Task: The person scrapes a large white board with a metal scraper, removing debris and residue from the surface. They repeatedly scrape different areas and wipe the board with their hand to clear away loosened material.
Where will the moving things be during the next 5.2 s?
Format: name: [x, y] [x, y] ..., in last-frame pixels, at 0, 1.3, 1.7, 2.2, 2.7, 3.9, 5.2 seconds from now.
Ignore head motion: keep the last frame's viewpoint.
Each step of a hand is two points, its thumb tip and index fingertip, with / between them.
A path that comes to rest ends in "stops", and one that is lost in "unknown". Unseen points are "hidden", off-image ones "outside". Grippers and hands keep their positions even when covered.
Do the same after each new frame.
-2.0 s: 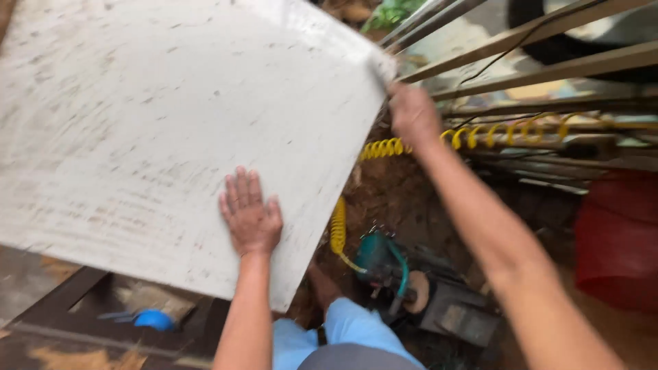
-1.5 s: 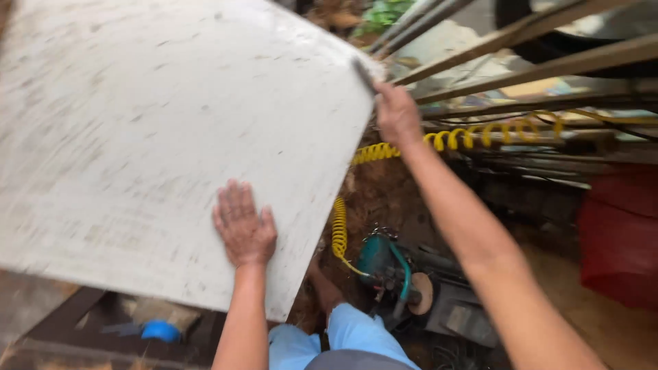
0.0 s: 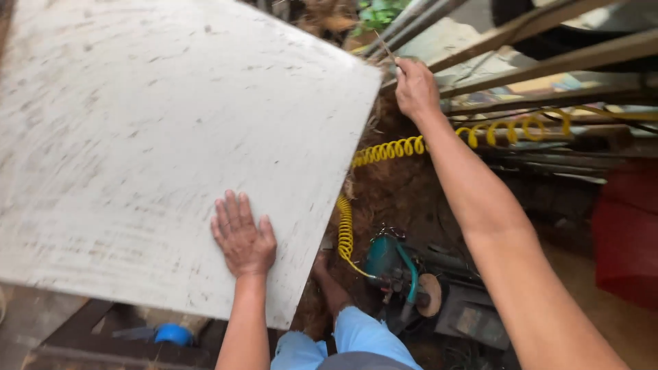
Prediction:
metal scraper knife with dark wooden handle: [396, 62] [437, 276] [444, 320] [414, 219] [342, 211] [328, 245] [417, 281]
left hand: [266, 219]/[244, 197] [342, 132]/[300, 98] [485, 241]/[493, 217] [276, 351]/[260, 321] [221, 233]/[200, 214] [232, 213]/[206, 192] [338, 286]/[331, 265]
right hand: [398, 75]/[394, 67] [438, 276]/[447, 288] [442, 314]/[438, 330] [419, 223]/[413, 223] [350, 203]/[333, 190] [346, 240]/[319, 228] [419, 283]/[416, 263]

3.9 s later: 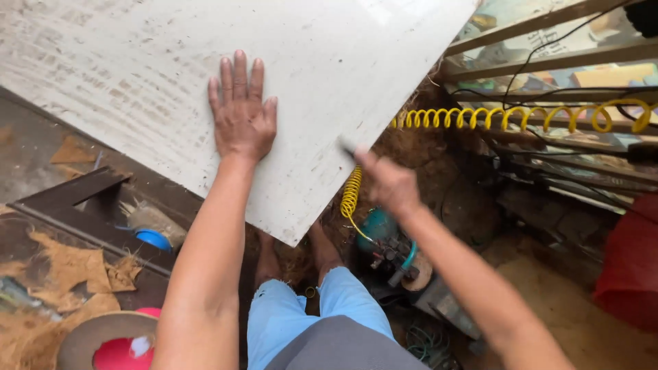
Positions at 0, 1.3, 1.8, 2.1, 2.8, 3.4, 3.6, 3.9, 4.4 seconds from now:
metal scraper knife with dark wooden handle: [364, 163] [439, 228] [326, 223] [318, 226] [317, 230] [302, 253] [311, 238] [300, 250] [304, 240]
left hand: [270, 102]/[251, 63] [362, 211]/[360, 187] [229, 178]/[201, 124] [225, 175]/[202, 124] [237, 170]/[211, 151] [235, 166]/[207, 178] [236, 168]/[209, 181] [236, 164]/[208, 175] [238, 167]/[209, 165]
right hand: [383, 165]/[361, 140] [441, 230]/[442, 211] [355, 207]/[323, 190] [344, 220]/[318, 203] [324, 237]/[304, 224] [320, 249]/[299, 239] [310, 246]/[296, 231] [311, 251]/[298, 239] [308, 249]/[287, 239]

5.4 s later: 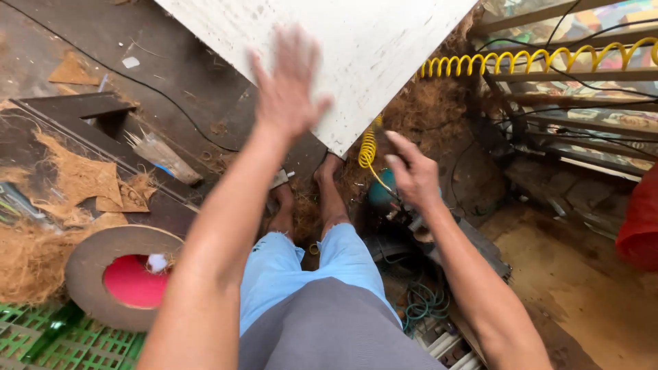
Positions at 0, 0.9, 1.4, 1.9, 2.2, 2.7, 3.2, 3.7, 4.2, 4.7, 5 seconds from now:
metal scraper knife with dark wooden handle: [394, 153] [408, 185] [480, 44] [453, 32] [441, 44] [424, 46] [346, 120] [301, 67] [284, 85] [285, 40] [265, 56]
left hand: [336, 98]/[319, 45] [390, 161]/[387, 168] [363, 161]/[351, 130] [346, 155]/[324, 133] [344, 156]/[322, 133] [338, 161]/[318, 137] [333, 158]/[290, 136] [330, 150]/[287, 122] [328, 150]/[287, 122] [330, 146]/[285, 121] [333, 147]/[291, 121]
right hand: [392, 158]/[391, 135] [407, 189]/[401, 181] [478, 56]/[486, 21] [441, 46]/[437, 10] [436, 55]/[427, 21] [411, 67]/[403, 27] [341, 124]/[335, 116] [308, 45]/[291, 13] [294, 74]/[268, 48] [294, 33]/outside [273, 42]/[250, 11]

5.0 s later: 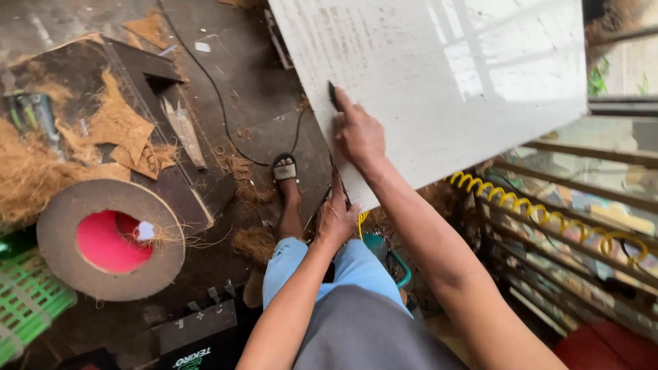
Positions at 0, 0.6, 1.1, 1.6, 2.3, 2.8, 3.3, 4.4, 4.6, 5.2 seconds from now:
metal scraper knife with dark wooden handle: [340, 118] [451, 110] [486, 125] [458, 93] [326, 109] [333, 104] [342, 99] [382, 90] [316, 106] [439, 110]
left hand: [357, 205]/[334, 170] [356, 208]/[331, 173] [357, 211]/[330, 176] [357, 208]/[330, 175] [355, 210]/[334, 179] [359, 205]/[336, 177] [353, 206]/[331, 175] [361, 207]/[333, 174] [351, 205]/[326, 171] [311, 103]/[301, 88]
right hand: [352, 112]/[347, 85] [442, 103]/[453, 81] [487, 110]/[502, 98] [443, 93]/[451, 69] [329, 131]/[329, 82] [340, 111]/[339, 72] [350, 95]/[350, 69] [377, 95]/[380, 64] [326, 111]/[313, 70] [446, 86]/[451, 73]

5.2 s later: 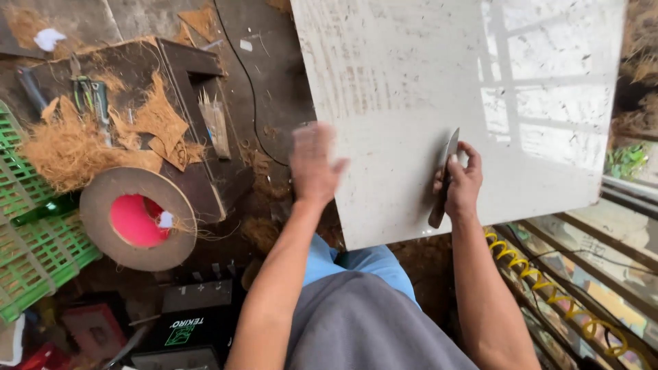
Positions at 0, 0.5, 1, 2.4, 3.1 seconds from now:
metal scraper knife with dark wooden handle: [445, 177] [448, 175] [447, 179] [432, 133] [346, 131]
left hand: [325, 150]/[320, 134] [385, 186]/[383, 153] [366, 150]/[352, 129] [375, 218]/[377, 175] [356, 242]/[377, 201]
right hand: [456, 157]/[465, 146] [457, 156]/[465, 145] [451, 158]/[451, 156] [439, 138]/[446, 103] [363, 130]/[360, 100]

